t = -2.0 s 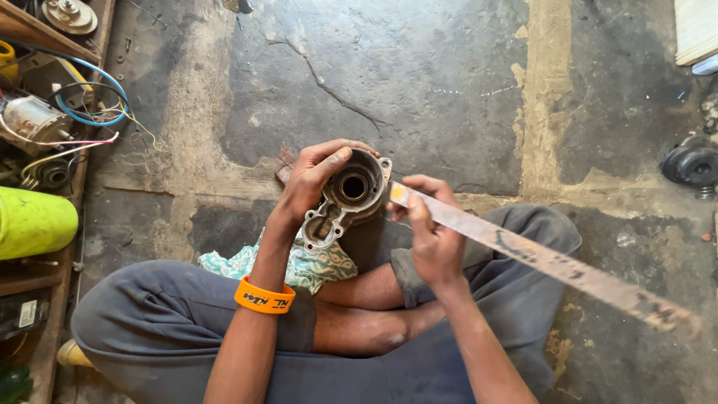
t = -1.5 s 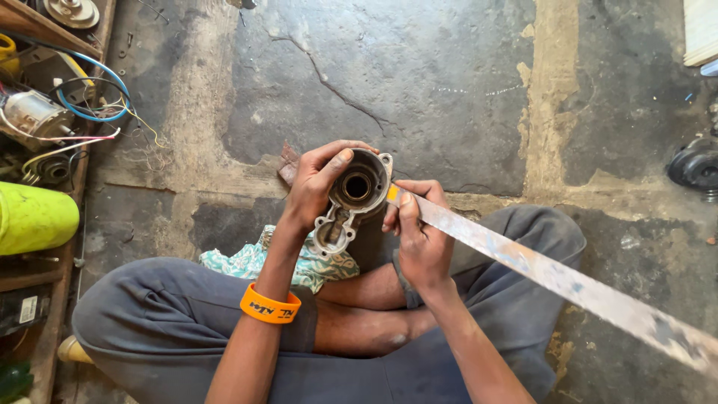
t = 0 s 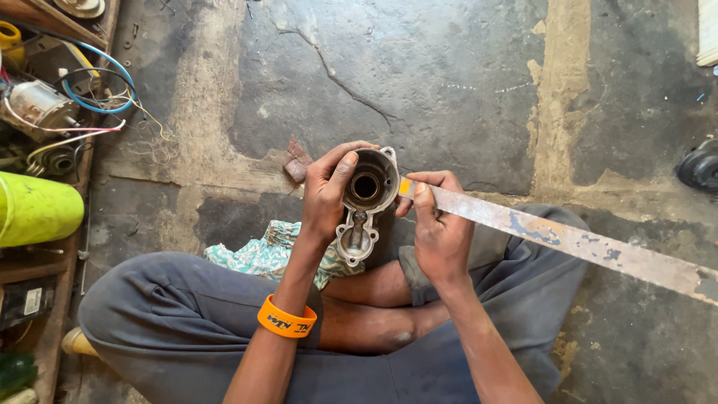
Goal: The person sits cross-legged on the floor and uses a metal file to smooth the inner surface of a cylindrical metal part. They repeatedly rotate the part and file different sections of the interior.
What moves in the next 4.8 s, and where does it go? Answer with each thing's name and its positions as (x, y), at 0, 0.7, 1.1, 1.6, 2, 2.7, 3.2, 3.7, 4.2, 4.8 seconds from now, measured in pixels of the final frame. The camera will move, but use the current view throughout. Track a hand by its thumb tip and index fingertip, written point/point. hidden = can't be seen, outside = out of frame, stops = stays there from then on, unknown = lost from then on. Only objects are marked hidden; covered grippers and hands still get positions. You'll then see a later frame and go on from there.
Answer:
cylindrical metal housing: (365, 199) (362, 197) (361, 199) (361, 199) (360, 199) (359, 197) (361, 198) (358, 197) (350, 193) (352, 195)
long flat metal file blade with yellow tip: (561, 239) (554, 246) (553, 258) (556, 250) (562, 219) (538, 224) (560, 253) (537, 238) (540, 204) (547, 254)
right hand: (420, 184)/(411, 182) (414, 185)/(406, 183) (411, 188)/(404, 184) (412, 187)/(403, 183) (410, 183)/(402, 183) (407, 184)/(400, 183) (406, 185)/(400, 183) (403, 188)/(398, 186) (442, 176)/(429, 175) (407, 196)/(402, 189)

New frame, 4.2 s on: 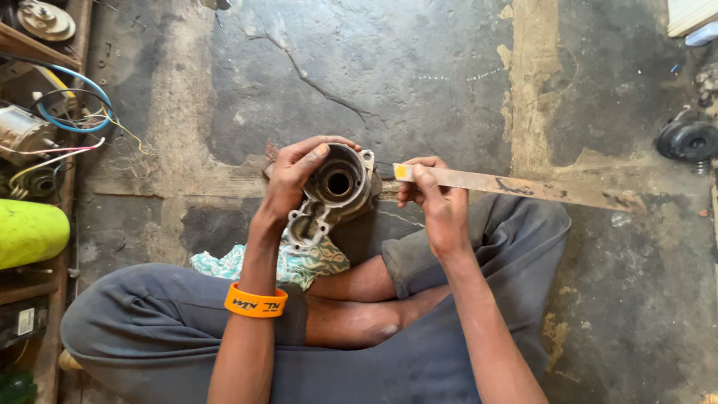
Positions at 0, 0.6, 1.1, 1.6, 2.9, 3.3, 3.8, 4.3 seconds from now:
cylindrical metal housing: (331, 192) (332, 193) (336, 193) (340, 194) (350, 191) stops
long flat metal file blade with yellow tip: (518, 187) (526, 236) (515, 278) (526, 237) (537, 245) (520, 266) (529, 247) (529, 250)
right hand: (420, 168)/(408, 168) (385, 190)/(381, 184) (377, 188)/(377, 181) (384, 183)/(381, 177) (403, 182)/(400, 177) (402, 189)/(400, 181) (401, 185)/(396, 179) (399, 186)/(394, 179)

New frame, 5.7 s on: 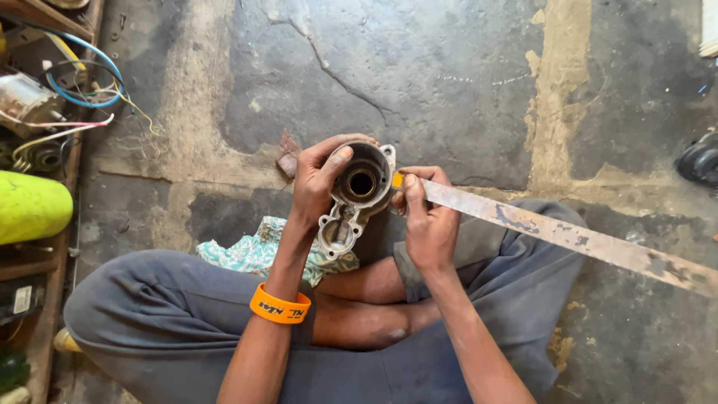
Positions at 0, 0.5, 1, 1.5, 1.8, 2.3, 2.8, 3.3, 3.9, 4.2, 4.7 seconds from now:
cylindrical metal housing: (356, 193) (356, 194) (358, 193) (361, 192) (360, 189) (356, 177) (358, 174) (361, 174) (363, 175) (369, 173) (372, 171)
long flat metal file blade with yellow tip: (555, 232) (549, 217) (550, 214) (538, 196) (554, 205) (514, 191) (535, 239) (529, 253) (523, 255) (532, 261) (524, 248)
left hand: (349, 149)/(369, 142) (349, 151)/(369, 142) (351, 151)/(371, 144) (354, 150)/(373, 144) (359, 163)/(337, 117) (346, 215)/(337, 118) (354, 204)/(333, 128) (357, 204)/(330, 137) (362, 206)/(331, 141) (369, 205)/(333, 141) (370, 202)/(337, 142)
right hand: (410, 174)/(403, 174) (408, 177)/(399, 178) (413, 175)/(403, 175) (424, 174)/(411, 174) (414, 169)/(406, 171) (444, 164)/(430, 159) (416, 182)/(410, 178) (413, 180)/(408, 178) (415, 181)/(410, 175) (433, 194)/(426, 184) (427, 182)/(420, 180)

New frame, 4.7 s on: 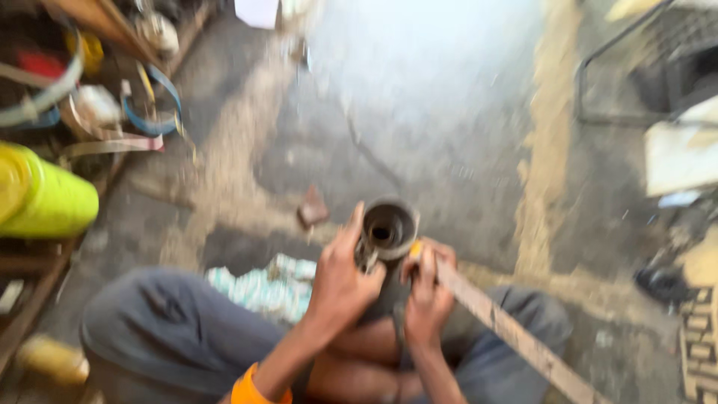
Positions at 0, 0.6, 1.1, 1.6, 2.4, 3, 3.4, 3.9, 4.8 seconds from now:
long flat metal file blade with yellow tip: (510, 329) (470, 286) (472, 280) (520, 309) (501, 343) (498, 352) (496, 340) stops
right hand: (429, 253)/(422, 250) (427, 246)/(420, 237) (430, 246)/(422, 237) (447, 250)/(434, 244) (410, 253)/(407, 247) stops

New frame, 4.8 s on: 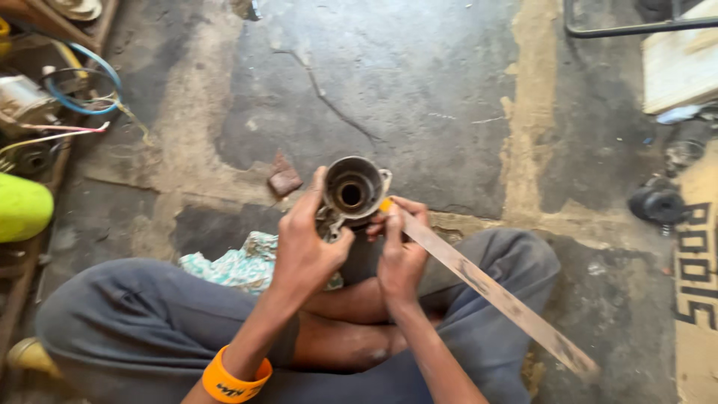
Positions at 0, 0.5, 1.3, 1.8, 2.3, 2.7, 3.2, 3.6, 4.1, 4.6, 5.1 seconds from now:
cylindrical metal housing: (348, 195) (348, 197) (345, 176) (343, 173) (351, 191) stops
long flat metal file blade with yellow tip: (486, 286) (514, 241) (496, 227) (492, 228) (497, 272) (486, 278) (497, 279) (482, 287) (487, 282) (480, 297) (487, 287)
left hand: (346, 225)/(320, 162) (326, 224)/(335, 156) (314, 183)/(350, 146) (316, 184)/(349, 147) (337, 221)/(329, 154) (336, 221)/(323, 155) stops
right hand: (395, 210)/(394, 202) (439, 199)/(431, 193) (444, 200)/(432, 192) (440, 200)/(428, 193) (398, 208)/(396, 202) (396, 207)/(393, 203) (392, 209)/(390, 206) (390, 209)/(388, 207) stops

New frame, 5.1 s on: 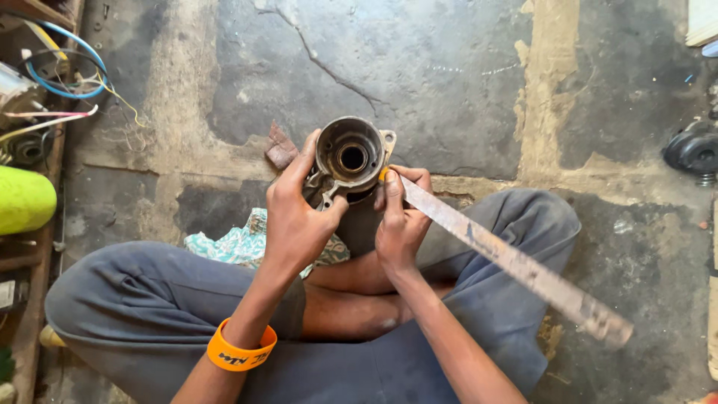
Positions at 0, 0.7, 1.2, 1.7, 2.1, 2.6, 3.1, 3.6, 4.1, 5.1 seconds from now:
long flat metal file blade with yellow tip: (500, 252) (494, 257) (486, 264) (482, 262) (518, 246) (568, 182) (368, 271) (275, 250) (327, 258) (532, 274)
left hand: (339, 193)/(317, 127) (339, 195)/(314, 129) (340, 192)/(314, 126) (341, 195)/(313, 127) (329, 192)/(320, 116) (177, 268)/(96, 227) (390, 361)/(364, 292) (286, 287)/(309, 248) (251, 278)/(357, 230) (247, 283)/(174, 242)
right hand: (390, 176)/(390, 177) (391, 174)/(388, 174) (393, 176)/(392, 176) (390, 175)/(389, 174) (414, 195)/(410, 193) (456, 184)/(448, 173) outside (495, 217)/(551, 189) (536, 229)/(594, 211) (417, 248)/(403, 239)

